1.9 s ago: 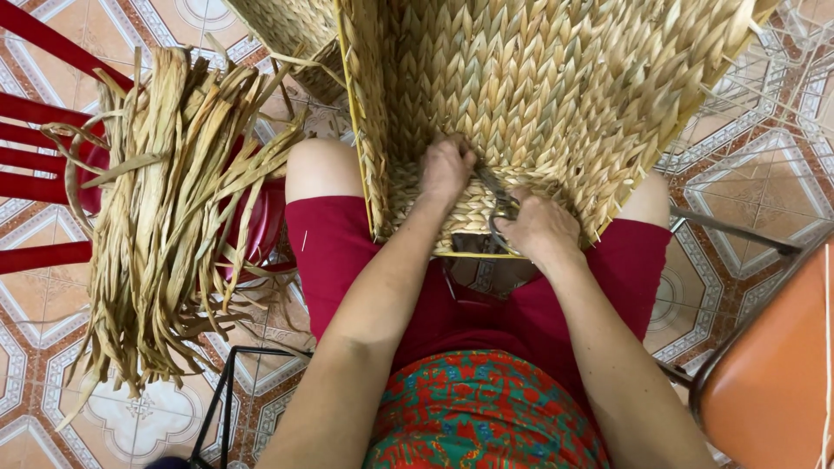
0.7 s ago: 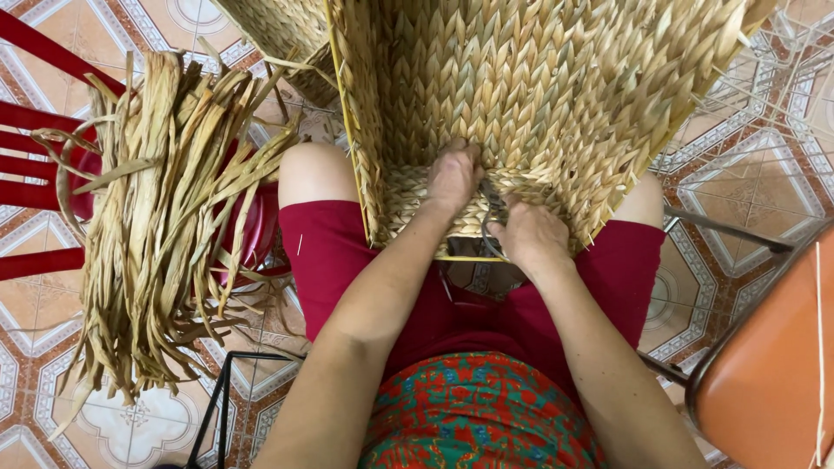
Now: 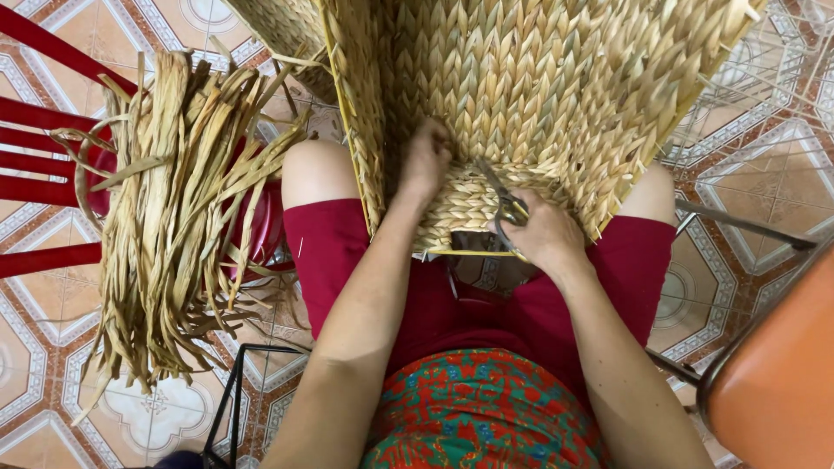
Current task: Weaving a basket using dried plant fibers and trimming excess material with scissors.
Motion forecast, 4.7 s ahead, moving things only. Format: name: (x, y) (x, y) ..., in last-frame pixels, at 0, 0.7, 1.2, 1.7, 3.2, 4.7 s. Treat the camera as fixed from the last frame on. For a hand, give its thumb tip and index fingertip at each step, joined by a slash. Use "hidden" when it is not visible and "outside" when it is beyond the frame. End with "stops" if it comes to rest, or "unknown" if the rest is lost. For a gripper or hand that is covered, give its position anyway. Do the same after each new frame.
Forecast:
metal scissors: (504, 201) (492, 203) (482, 198) (513, 214) (490, 219) (476, 258)
left hand: (439, 150)/(442, 142) (446, 158)/(447, 157) (453, 163)/(453, 155) (438, 127)/(438, 128) (462, 173)/(457, 177) (447, 216)/(444, 214)
right hand: (489, 227)/(516, 197) (483, 232)/(503, 201) (481, 220)/(492, 194) (503, 237)/(519, 213) (491, 243)/(501, 215) (484, 290)/(490, 253)

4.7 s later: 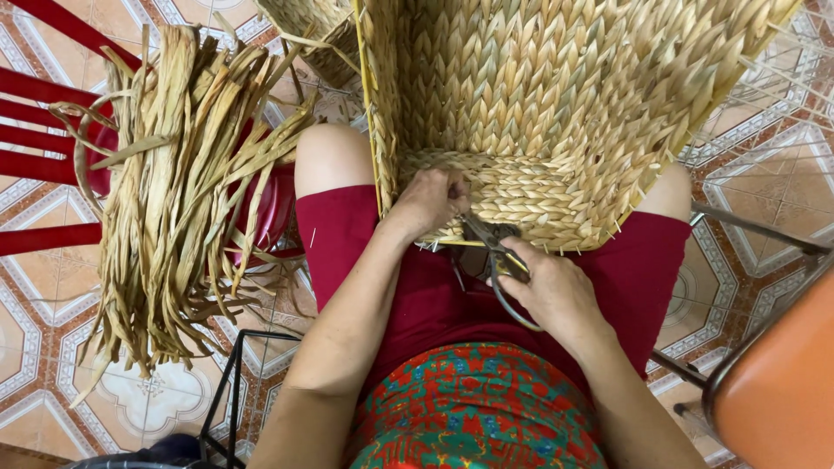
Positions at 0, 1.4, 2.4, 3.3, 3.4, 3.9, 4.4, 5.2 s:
metal scissors: (493, 248) (539, 208) (546, 218) (492, 227) (492, 227) (489, 226) (481, 225) (486, 214)
left hand: (464, 204)/(461, 202) (499, 164)/(510, 156) (453, 256)/(489, 231) (438, 171)/(433, 167) (439, 172)/(434, 168) (440, 172)/(437, 170) (442, 175)/(439, 170) (430, 173)/(424, 164)
right hand: (500, 280)/(507, 243) (528, 238)/(556, 209) (543, 247)/(557, 209) (503, 253)/(498, 220) (503, 252)/(497, 220) (500, 253)/(495, 223) (488, 251)/(488, 223) (492, 242)/(493, 205)

